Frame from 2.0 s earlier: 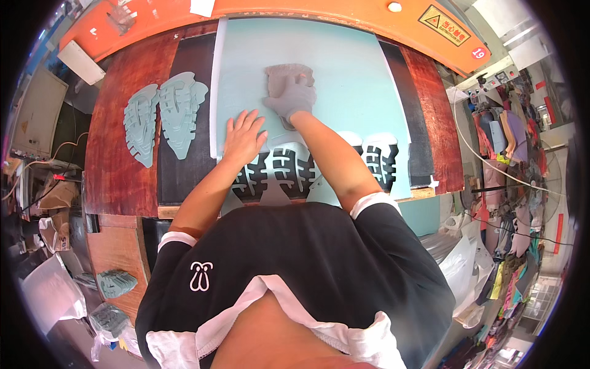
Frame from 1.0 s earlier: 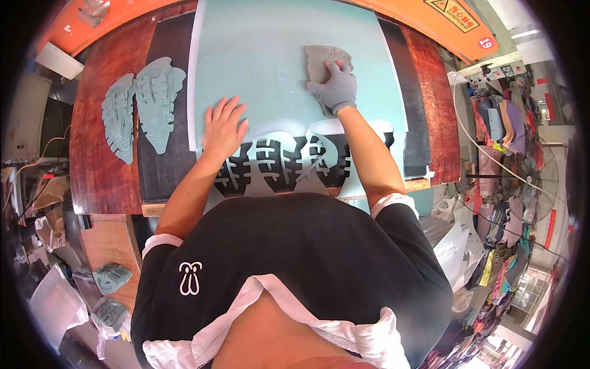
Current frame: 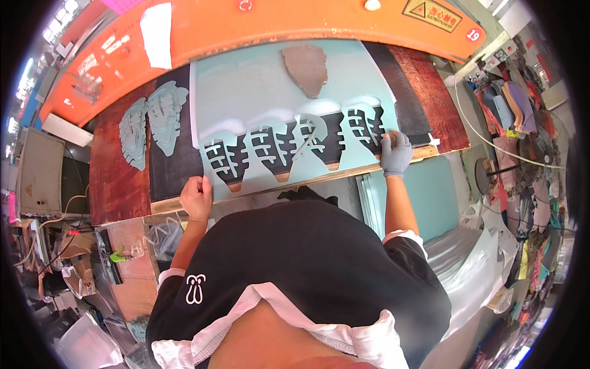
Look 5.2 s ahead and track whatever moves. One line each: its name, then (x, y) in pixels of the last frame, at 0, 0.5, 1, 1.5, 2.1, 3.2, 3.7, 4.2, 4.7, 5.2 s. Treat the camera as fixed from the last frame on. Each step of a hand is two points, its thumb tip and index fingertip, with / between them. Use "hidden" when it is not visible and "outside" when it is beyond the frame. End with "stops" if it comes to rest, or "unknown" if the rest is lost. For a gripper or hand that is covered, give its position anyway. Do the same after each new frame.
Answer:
grey metal cutting die: (306, 68) (306, 68) (306, 68) (306, 68) (306, 68) (406, 44) (431, 54) stops
large pale teal material sheet: (290, 103) (259, 164) (385, 104) (365, 65) (406, 75) (405, 50) (405, 50) (405, 50) (405, 50) (406, 58)
red wooden sliding table with black mat: (277, 123) (254, 172) (409, 111) (396, 78) (402, 86) (394, 71) (394, 71) (394, 71) (394, 71) (382, 81)
left hand: (204, 178)/(201, 181) (172, 185)/(170, 192) (275, 119)/(268, 126) (266, 79)/(256, 94) (310, 139)/(307, 154) (399, 84)/(394, 69) (399, 84)/(394, 69) (396, 83)/(390, 66) (401, 83)/(396, 67) (323, 133)/(309, 125)
right hand: (384, 137)/(392, 133) (381, 129)/(376, 125) (464, 106)/(463, 110) (459, 86)/(454, 92) (477, 126)/(476, 133) (405, 45)/(407, 35) (426, 58)/(431, 47) (424, 58)/(428, 47) (424, 58)/(430, 47) (473, 127)/(476, 126)

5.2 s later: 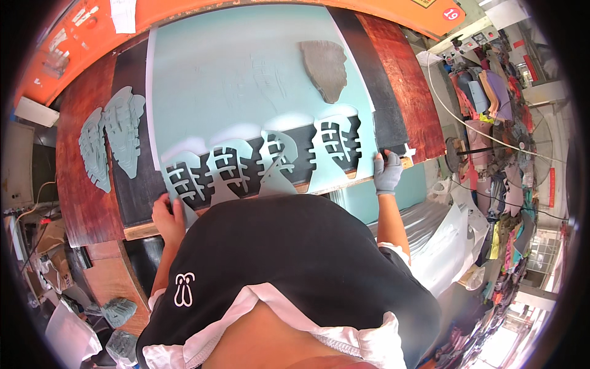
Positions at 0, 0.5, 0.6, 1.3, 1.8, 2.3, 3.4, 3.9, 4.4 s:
grey metal cutting die: (324, 68) (324, 68) (324, 68) (324, 68) (324, 68) (324, 68) (363, 72) (402, 100) (403, 105)
large pale teal material sheet: (258, 97) (277, 114) (270, 117) (259, 122) (254, 123) (264, 109) (259, 105) (260, 105) (261, 110)
red wooden sliding table with black mat: (249, 115) (260, 124) (263, 131) (251, 125) (250, 118) (253, 110) (236, 114) stops
left hand: (174, 191)/(166, 185) (167, 200)/(164, 203) (163, 198)/(160, 203) (158, 165)/(154, 175) (160, 179)/(156, 187) (171, 194)/(168, 202) (185, 210)/(183, 217) (173, 202)/(162, 201) (164, 173)/(172, 181)
right hand: (376, 149)/(385, 146) (399, 142)/(401, 142) (404, 126)/(404, 124) (371, 120)/(371, 123) (374, 138)/(372, 139) (381, 157)/(382, 163) (357, 70)/(362, 59) (391, 107)/(405, 95) (379, 121)/(374, 126)

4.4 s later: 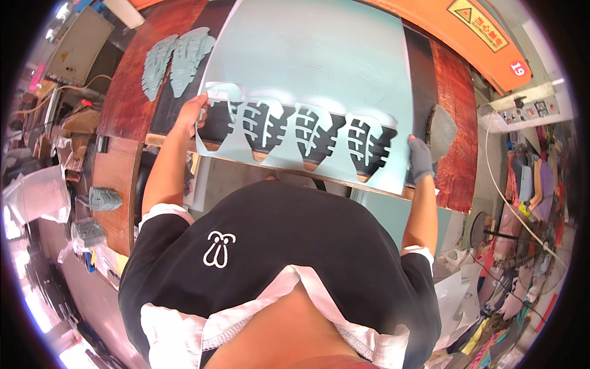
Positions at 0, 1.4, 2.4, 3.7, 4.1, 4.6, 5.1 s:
large pale teal material sheet: (309, 83) (302, 82) (293, 79) (310, 84) (310, 82) (323, 77) (321, 76)
bunch of teal slotted shoe cutouts: hidden (270, 42) (277, 66) (326, 24) (368, 21) (332, 83) (325, 81)
left hand: (204, 93)/(207, 103) (219, 102)/(237, 101) (227, 128)/(237, 124) (260, 114)/(276, 114) (264, 122)/(273, 129) (320, 108)/(334, 108) (318, 112)/(334, 109)
right hand: (410, 137)/(405, 141) (282, 36)/(291, 33) (281, 89)/(280, 84) outside/(352, 1) (359, 30)/(365, 27) (334, 117)/(335, 95) (335, 121)/(331, 94)

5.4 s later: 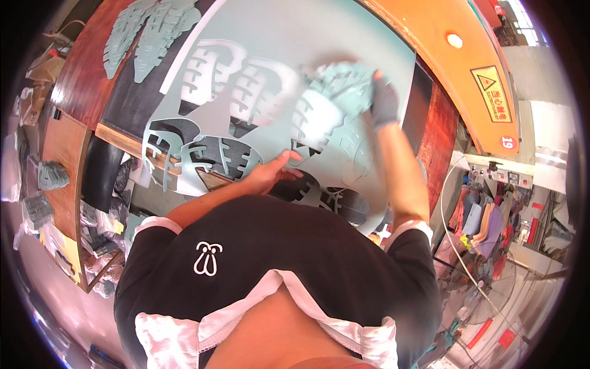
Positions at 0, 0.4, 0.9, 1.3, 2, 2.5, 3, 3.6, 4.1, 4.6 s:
large pale teal material sheet: (295, 101) (296, 90) (297, 97) (306, 98) (294, 88) (281, 73) (281, 73) (281, 73) (282, 91) (277, 108)
bunch of teal slotted shoe cutouts: (346, 83) (427, 48) (356, 130) (356, 131) (436, 74) (355, 31) outside (161, 26) stops
left hand: (286, 151)/(299, 156) (281, 151)/(292, 154) (320, 172)/(321, 166) (341, 171)/(352, 158) (322, 169)/(327, 169) (192, 131)/(195, 120) (163, 138)/(156, 125) (161, 126)/(156, 109) (148, 102)/(151, 108) (145, 161)/(142, 164)
right hand: (370, 74)/(366, 80) (447, 66)/(441, 63) (356, 160)/(362, 153) (364, 166)/(365, 151) (463, 77)/(462, 85) (400, 12)/(384, 12) outside (288, 76)/(307, 60) (377, 191)/(370, 194) (351, 227)/(346, 231)

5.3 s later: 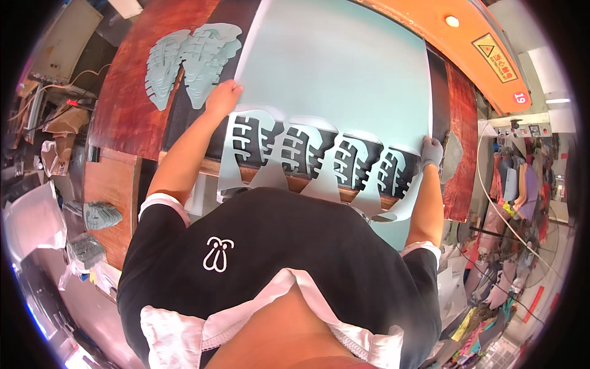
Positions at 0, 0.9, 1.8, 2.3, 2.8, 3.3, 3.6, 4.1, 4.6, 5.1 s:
grey metal cutting die: (452, 155) (448, 154) (327, 81) (279, 61) (279, 65) (276, 63) stops
large pale teal material sheet: (332, 101) (331, 106) (329, 95) (329, 95) (329, 95) (329, 95) (329, 95) (332, 104) (326, 133) (326, 133)
red wooden sliding table with black mat: (300, 97) (300, 97) (300, 97) (300, 97) (300, 97) (300, 97) (300, 97) (297, 105) (304, 117) (301, 133)
left hand: (242, 88)/(234, 92) (230, 93)/(222, 94) (234, 112)/(243, 100) (237, 105)/(244, 96) (273, 35)/(277, 31) (265, 32)/(272, 31) (234, 37)/(238, 32) (212, 149)/(208, 154) (214, 127)/(205, 136) (208, 124)/(203, 132)
right hand: (425, 137)/(424, 140) (438, 150)/(454, 149) (325, 76)/(339, 65) (274, 65)/(297, 53) (270, 107)/(290, 73) (269, 109)/(284, 74) (299, 113)/(320, 87) (387, 186)/(396, 182) (441, 150)/(437, 148) (414, 171)/(416, 173)

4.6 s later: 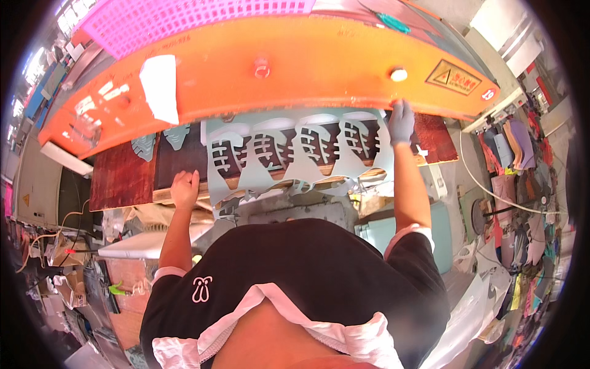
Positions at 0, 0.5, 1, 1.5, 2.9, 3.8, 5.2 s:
grey metal cutting die: (228, 100) (228, 100) (228, 100) (228, 100) (265, 84) (271, 93) hidden
red wooden sliding table with black mat: (277, 155) (280, 168) (277, 164) (256, 142) (215, 98) (215, 98) (275, 141)
left hand: (195, 172)/(190, 183) (190, 171)/(187, 180) (194, 168)/(189, 175) (201, 182)/(195, 189) (216, 140)/(215, 129) (216, 141)/(214, 130) (196, 163)/(191, 174)
right hand: (391, 103)/(390, 106) (389, 146)/(393, 150) (393, 144)/(396, 149) (406, 154)/(407, 161) (254, 95)/(271, 78) (257, 106)/(275, 88) (389, 93)/(387, 97)

